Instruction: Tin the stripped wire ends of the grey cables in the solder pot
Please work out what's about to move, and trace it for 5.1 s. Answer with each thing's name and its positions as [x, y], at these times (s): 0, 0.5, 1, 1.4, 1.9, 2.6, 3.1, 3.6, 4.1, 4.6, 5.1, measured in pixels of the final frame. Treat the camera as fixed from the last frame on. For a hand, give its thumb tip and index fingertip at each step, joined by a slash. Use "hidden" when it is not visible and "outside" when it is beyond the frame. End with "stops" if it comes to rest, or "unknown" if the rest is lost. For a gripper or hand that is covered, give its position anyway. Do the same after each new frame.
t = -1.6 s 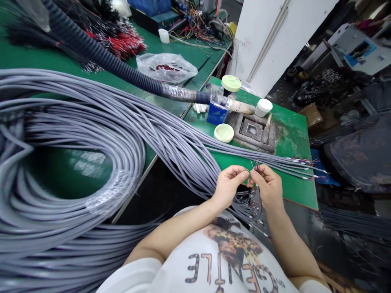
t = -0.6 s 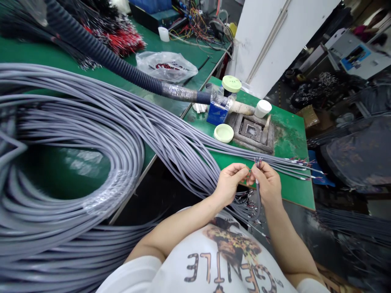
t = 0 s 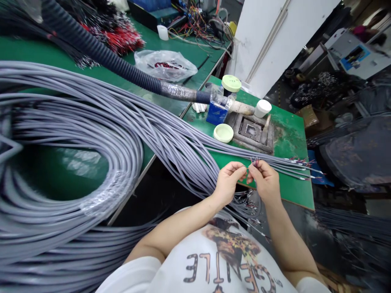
grey cable with stripped ends: [257, 194] [253, 165] [263, 195] [260, 185] [256, 178] [255, 177] [265, 174] [264, 173] [264, 175] [249, 176] [249, 176]
left hand: [245, 169]/[243, 170] [244, 167]/[242, 169] [244, 161]/[243, 161] [231, 161]/[234, 161] stops
right hand: [250, 168]/[251, 172] [249, 167]/[249, 170] [244, 146]/[245, 151] [235, 130]/[241, 134] [229, 129]/[232, 132] [230, 127]/[234, 130] [256, 128]/[260, 132] [253, 130]/[257, 132] [256, 124]/[260, 126] [227, 124]/[229, 127] [224, 127]/[225, 129]

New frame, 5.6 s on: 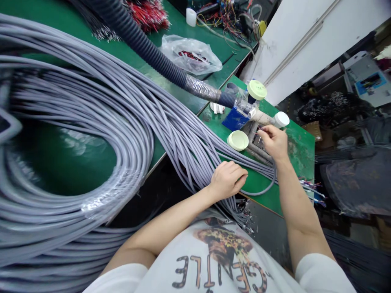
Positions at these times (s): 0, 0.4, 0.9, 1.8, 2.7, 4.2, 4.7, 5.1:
grey cable with stripped ends: [261, 193] [263, 191] [263, 191] [284, 219] [299, 209] [303, 199] stops
left hand: [246, 176]/[246, 176] [246, 177]/[246, 176] [246, 177]/[246, 176] [256, 176]/[258, 172] [262, 197]/[264, 195] [265, 211]/[260, 212] [266, 202]/[260, 201] [260, 198]/[257, 201]
right hand: [259, 132]/[258, 134] [274, 138]/[273, 140] [271, 139]/[270, 142] unknown

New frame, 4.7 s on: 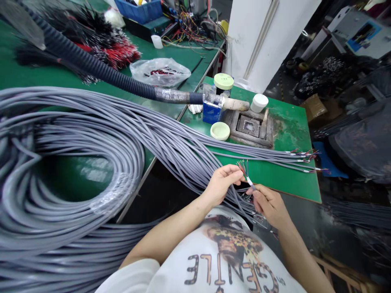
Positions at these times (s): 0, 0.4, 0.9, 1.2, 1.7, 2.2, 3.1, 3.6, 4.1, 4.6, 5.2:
grey cable with stripped ends: [254, 189] [253, 189] [250, 196] [250, 195] [256, 189] [255, 180] [252, 185] [252, 184] [264, 190] stops
left hand: [245, 173]/[242, 175] [240, 172]/[240, 176] [239, 182]/[236, 181] [240, 183]/[238, 183] [248, 181]/[246, 181] [246, 172]/[244, 172] [225, 162]/[229, 159] stops
right hand: [254, 191]/[248, 196] [253, 193]/[246, 198] [250, 199]/[244, 204] [250, 197]/[245, 204] [257, 191]/[248, 185] [248, 174]/[246, 170] [226, 128]/[229, 132] [229, 124]/[232, 129] [258, 123]/[260, 127] stops

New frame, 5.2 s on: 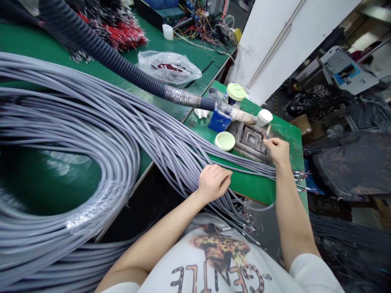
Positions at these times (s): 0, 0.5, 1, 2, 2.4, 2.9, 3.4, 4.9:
grey cable with stripped ends: [263, 209] [279, 176] [268, 202] [260, 196] [263, 190] [260, 187] [269, 218] [276, 229]
left hand: [228, 177]/[232, 175] [271, 178]/[268, 173] [265, 178]/[265, 187] [243, 175]/[246, 175] [245, 172]/[243, 171] [249, 179]/[247, 180] [252, 183]/[253, 185] [242, 174]/[243, 178]
right hand: [265, 141]/[265, 145] [275, 174]/[273, 183] [268, 199]/[261, 198] [254, 194]/[251, 194] [261, 189]/[257, 189] [256, 186]/[252, 183] [269, 187]/[262, 182] [250, 188]/[244, 185]

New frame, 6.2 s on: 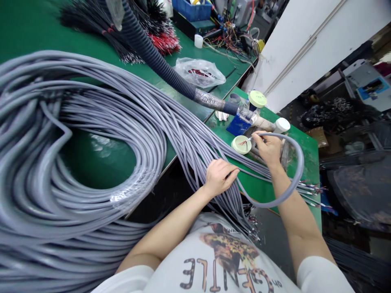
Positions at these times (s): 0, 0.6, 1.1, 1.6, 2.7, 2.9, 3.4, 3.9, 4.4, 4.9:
grey cable with stripped ends: [297, 179] [309, 185] [327, 181] [318, 177] [290, 246] [285, 243] [289, 250] [290, 249] [291, 247] [305, 230]
left hand: [237, 172]/[238, 170] [237, 172]/[238, 170] [237, 172]/[237, 170] [237, 173]/[238, 171] [278, 205]/[271, 217] [279, 209]/[268, 217] [274, 201]/[263, 200] [271, 199]/[264, 200] [269, 195]/[264, 196] [253, 183]/[255, 181]
right hand: [255, 135]/[252, 137] [263, 133]/[260, 134] [290, 139]/[287, 140] [286, 139]/[283, 140] [279, 214]/[276, 210] [269, 219]/[271, 229] [270, 216]/[267, 216] [268, 201]/[270, 199] [271, 194]/[271, 198] [281, 162]/[289, 168]

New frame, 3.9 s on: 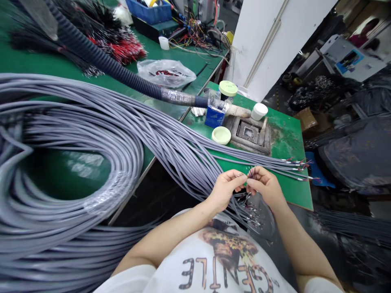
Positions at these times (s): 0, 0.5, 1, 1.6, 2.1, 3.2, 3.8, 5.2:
grey cable with stripped ends: [269, 218] [269, 217] [288, 201] [284, 185] [284, 183] [277, 216] [274, 218] [274, 218]
left hand: [247, 177]/[243, 180] [246, 174]/[243, 177] [233, 167]/[234, 166] [231, 171]/[234, 170] [232, 171]/[234, 170] [236, 174]/[239, 170] [236, 175]/[239, 175] [238, 170]/[236, 171]
right hand: [246, 181]/[249, 179] [248, 174]/[250, 177] [259, 143]/[267, 147] [252, 136]/[259, 136] [251, 135]/[259, 135] [245, 171]/[249, 147] [240, 175]/[243, 151] [236, 182]/[240, 162]

